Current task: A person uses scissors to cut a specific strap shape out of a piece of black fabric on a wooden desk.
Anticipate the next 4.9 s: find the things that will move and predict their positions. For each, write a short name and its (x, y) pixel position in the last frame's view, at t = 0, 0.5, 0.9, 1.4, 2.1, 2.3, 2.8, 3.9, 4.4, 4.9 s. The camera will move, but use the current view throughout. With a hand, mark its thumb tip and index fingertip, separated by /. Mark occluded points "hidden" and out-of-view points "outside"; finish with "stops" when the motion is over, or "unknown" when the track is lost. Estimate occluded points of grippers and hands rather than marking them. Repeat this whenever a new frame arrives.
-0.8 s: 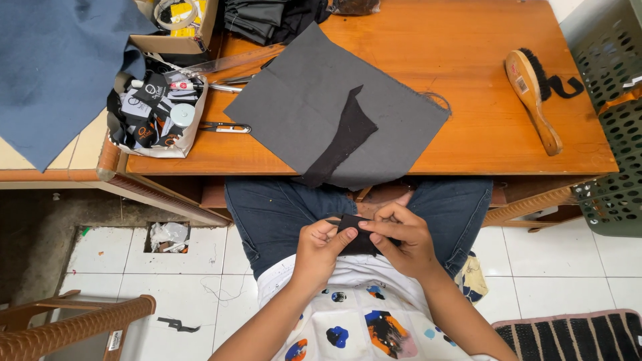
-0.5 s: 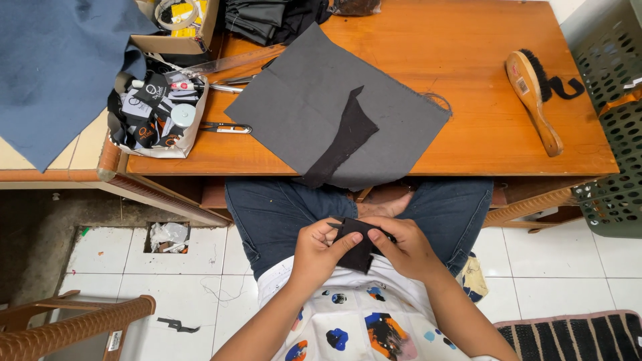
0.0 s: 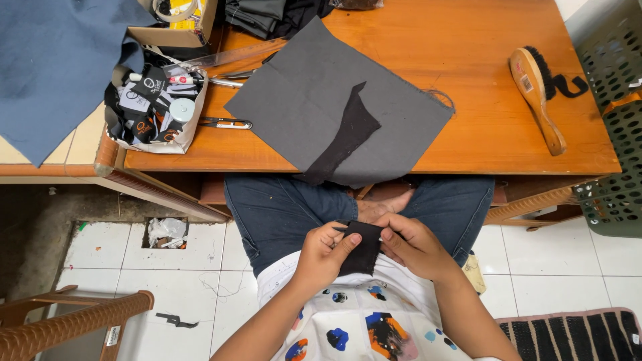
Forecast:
small black fabric strip: (360, 248) (360, 246) (359, 247) (356, 248) (355, 239) (355, 235) (352, 234) (350, 242) (350, 233) (351, 229)
metal thread snips: (344, 229) (366, 228) (378, 232) (357, 229) (372, 225) (372, 222) (369, 227) (368, 226) (365, 225) (363, 223)
left hand: (356, 236)/(356, 239) (358, 236)/(359, 235) (361, 240)/(360, 237) (356, 237)/(354, 234) (359, 232)/(358, 224) (362, 234)/(357, 220) (360, 230)/(358, 215) (359, 231)/(356, 219) (357, 229)/(350, 209) (359, 233)/(351, 219)
right hand: (383, 230)/(369, 237) (383, 229)/(372, 229) (372, 234)/(369, 224) (369, 229)/(361, 227) (372, 233)/(366, 225) (373, 227)/(372, 222) (367, 237)/(364, 215) (372, 228)/(373, 223) (370, 249)/(365, 214) (372, 223)/(370, 218)

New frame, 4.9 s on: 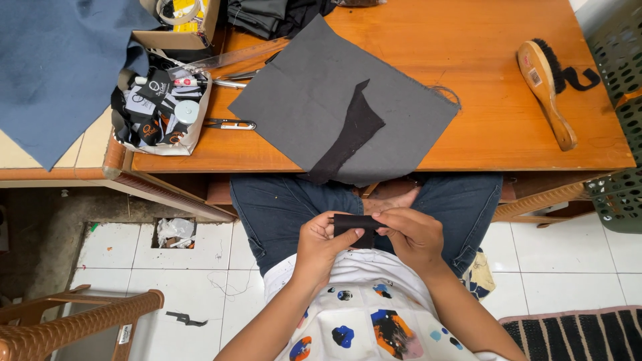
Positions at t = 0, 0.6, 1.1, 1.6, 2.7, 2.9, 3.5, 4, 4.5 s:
small black fabric strip: (356, 228) (352, 228) (349, 219) (354, 229) (370, 237) (369, 240) (413, 227) (403, 230) (370, 235)
metal thread snips: (368, 222) (376, 227) (371, 224) (362, 253) (372, 251) (367, 237) (412, 221) (400, 222) (368, 235)
left hand: (363, 231)/(356, 218) (361, 234)/(353, 217) (361, 224)/(354, 205) (360, 224)/(366, 213) (372, 240)/(373, 226) (368, 240)/(372, 229) (331, 211)/(352, 216) (366, 229)/(371, 217) (370, 241)/(365, 232)
right hand: (377, 222)/(375, 217) (374, 238)/(370, 213) (367, 224)/(364, 222) (355, 295)/(351, 213) (389, 251)/(359, 205) (387, 227)/(343, 232) (427, 215)/(400, 225) (406, 219)/(388, 229) (375, 234)/(374, 236)

